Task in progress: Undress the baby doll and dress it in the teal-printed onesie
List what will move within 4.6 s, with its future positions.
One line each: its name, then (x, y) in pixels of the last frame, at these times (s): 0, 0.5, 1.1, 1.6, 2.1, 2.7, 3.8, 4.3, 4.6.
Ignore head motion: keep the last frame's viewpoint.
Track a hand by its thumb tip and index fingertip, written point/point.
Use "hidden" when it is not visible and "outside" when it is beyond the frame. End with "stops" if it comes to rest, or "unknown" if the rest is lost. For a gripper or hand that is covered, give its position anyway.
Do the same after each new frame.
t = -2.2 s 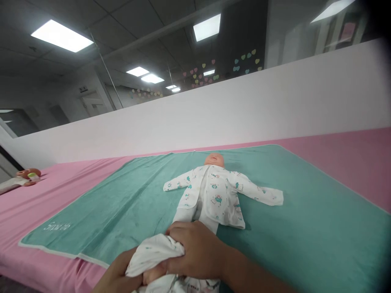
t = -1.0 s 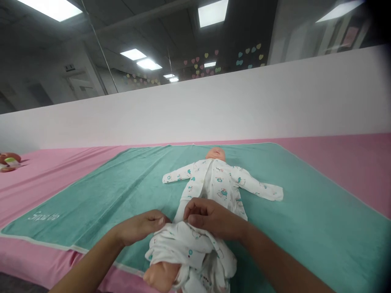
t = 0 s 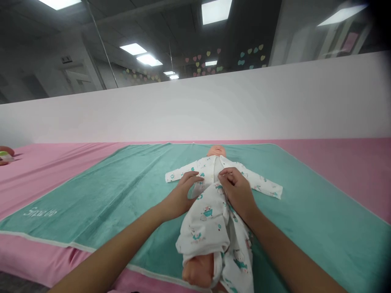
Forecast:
white teal-printed baby pants: (214, 232) (210, 231) (214, 235) (213, 245) (210, 233) (211, 229) (213, 217) stops
left hand: (201, 195)/(203, 182) (187, 175)/(186, 178) (206, 208)/(207, 205) (203, 236)/(202, 236) (196, 193)/(196, 195) (204, 195)/(203, 177) (204, 175)/(206, 177) (197, 176)/(202, 175) (195, 176)/(199, 177)
right hand: (219, 177)/(219, 179) (218, 182)/(213, 177) (214, 187)/(217, 186) (213, 191)/(212, 192) (206, 198)/(208, 200) (220, 188)/(218, 181) (230, 174)/(228, 176) (231, 176)/(230, 169) (232, 177)/(230, 171)

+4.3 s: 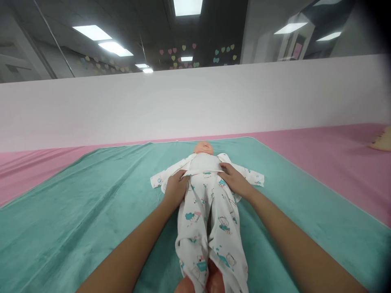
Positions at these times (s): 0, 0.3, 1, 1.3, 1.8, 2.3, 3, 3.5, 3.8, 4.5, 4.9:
white teal-printed baby pants: (209, 218) (208, 219) (210, 217) (210, 216) (210, 216) (208, 214) (218, 213) (216, 214) (216, 214) (213, 214) (212, 215)
left hand: (187, 177)/(192, 175) (185, 177)/(189, 178) (188, 174)/(188, 177) (188, 185)/(188, 184) (190, 192)/(195, 183) (190, 182)/(186, 179) (193, 187)/(187, 183) (192, 183)/(187, 179) (192, 184)/(188, 177) (192, 182)/(189, 172) (188, 183)/(189, 175)
right hand: (221, 172)/(219, 165) (222, 173)/(218, 167) (222, 170)/(222, 171) (226, 171)/(226, 177) (229, 175)/(225, 175) (226, 173)/(227, 175) (227, 170)/(229, 171) (224, 173)/(224, 176) (224, 179)/(221, 177) (223, 175)/(221, 164) (222, 176)/(218, 165)

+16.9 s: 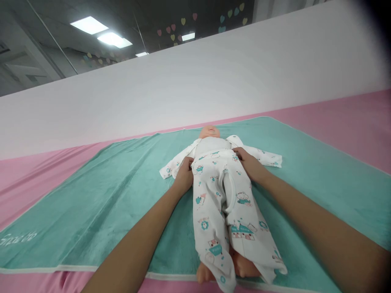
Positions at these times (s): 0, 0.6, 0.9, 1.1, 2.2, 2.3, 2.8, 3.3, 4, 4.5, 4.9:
white teal-printed baby pants: (222, 199) (222, 199) (220, 199) (220, 199) (225, 196) (222, 195) (221, 195) (223, 188) (224, 189) (219, 186) (223, 189)
baby doll: (214, 159) (214, 159) (214, 159) (214, 159) (217, 158) (215, 157) (214, 156) (209, 156) (212, 155) (211, 151) (211, 151)
left hand: (198, 168)/(197, 165) (198, 169)/(196, 165) (198, 169)/(197, 165) (198, 168)/(197, 165) (195, 164)/(196, 161) (194, 162)/(195, 160) (198, 156)/(199, 151) (191, 157)/(189, 160) (197, 164)/(199, 163) (201, 160)/(204, 153) (201, 155)/(203, 149)
right hand: (235, 158)/(230, 153) (235, 158)/(230, 153) (235, 158)/(230, 153) (235, 158)/(230, 153) (239, 156)/(238, 157) (236, 156)/(235, 157) (233, 149)/(233, 152) (223, 141)/(229, 144) (234, 159)/(235, 160) (227, 156)/(222, 152) (223, 154)/(220, 149)

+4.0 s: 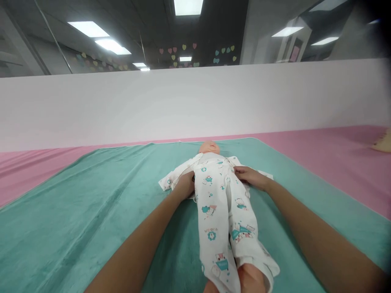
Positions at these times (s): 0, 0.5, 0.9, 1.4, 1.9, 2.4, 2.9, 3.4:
left hand: (198, 181)/(201, 179) (206, 178)/(208, 171) (206, 172)/(207, 166) (195, 171)/(195, 167) (195, 175)/(195, 173) (195, 177)/(192, 178) (196, 176)/(200, 168) (188, 173)/(187, 165)
right hand: (234, 178)/(234, 178) (229, 175)/(223, 170) (226, 172)/(221, 167) (229, 173)/(229, 173) (233, 175)/(230, 174) (232, 170)/(232, 170) (231, 165)/(223, 163) (238, 165)/(238, 162)

